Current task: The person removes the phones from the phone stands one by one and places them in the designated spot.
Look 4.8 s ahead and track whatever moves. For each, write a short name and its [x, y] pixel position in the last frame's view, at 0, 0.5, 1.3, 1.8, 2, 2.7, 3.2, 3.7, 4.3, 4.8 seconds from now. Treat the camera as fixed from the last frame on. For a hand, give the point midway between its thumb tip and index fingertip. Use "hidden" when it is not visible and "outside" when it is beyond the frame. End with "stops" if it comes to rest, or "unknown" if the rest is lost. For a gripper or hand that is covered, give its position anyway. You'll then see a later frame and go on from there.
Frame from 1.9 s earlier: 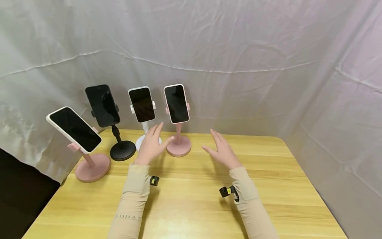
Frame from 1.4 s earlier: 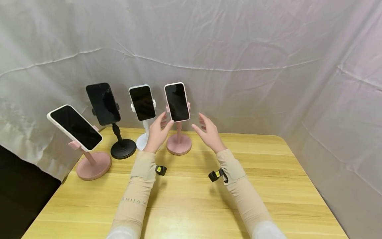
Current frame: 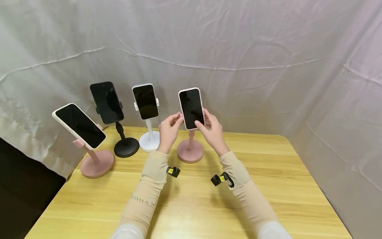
phone in pale pink case: [192, 109] [200, 115] [203, 118] [203, 118] [202, 118] [203, 117] [204, 118] [219, 117] [213, 119] [214, 117]
pink phone stand: [192, 136] [198, 143] [201, 146] [201, 146] [201, 146] [201, 146] [202, 146] [209, 143] stops
left hand: [183, 115] [190, 122] [193, 124] stops
right hand: [202, 116] [210, 123] [214, 123] [206, 109] [203, 107] [204, 106] [204, 106] [216, 104] stops

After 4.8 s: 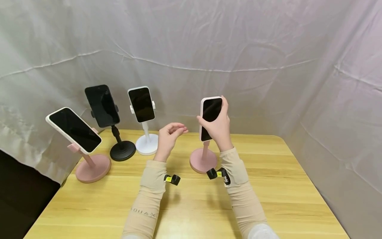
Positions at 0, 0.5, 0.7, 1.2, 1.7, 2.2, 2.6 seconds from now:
phone in pale pink case: [211, 118] [215, 115] [219, 115] [238, 118] [247, 129] [250, 137] [251, 140]
pink phone stand: [205, 146] [206, 145] [206, 145] [206, 144] [202, 141] [196, 137] [188, 132]
left hand: [185, 127] [193, 125] [198, 123] [205, 122] [199, 120] [191, 116] [185, 113]
right hand: [211, 105] [216, 102] [221, 101] [240, 105] [249, 117] [252, 125] [253, 128]

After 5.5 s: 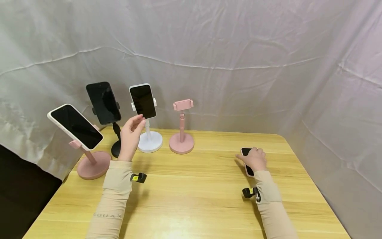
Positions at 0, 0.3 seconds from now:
right hand: [246, 152] [235, 145]

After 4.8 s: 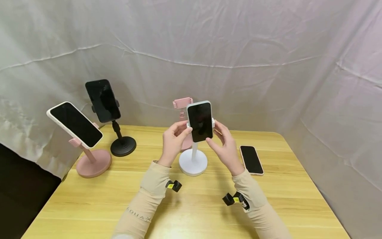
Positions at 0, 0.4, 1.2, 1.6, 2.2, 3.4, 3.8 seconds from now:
right hand: [210, 130] [207, 121] [201, 113] stops

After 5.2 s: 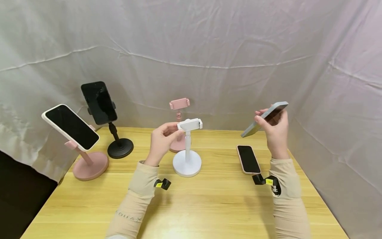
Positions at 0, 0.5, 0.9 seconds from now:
phone in pale blue case: hidden [274, 130] [279, 138]
white phone stand: hidden [170, 145] [159, 142]

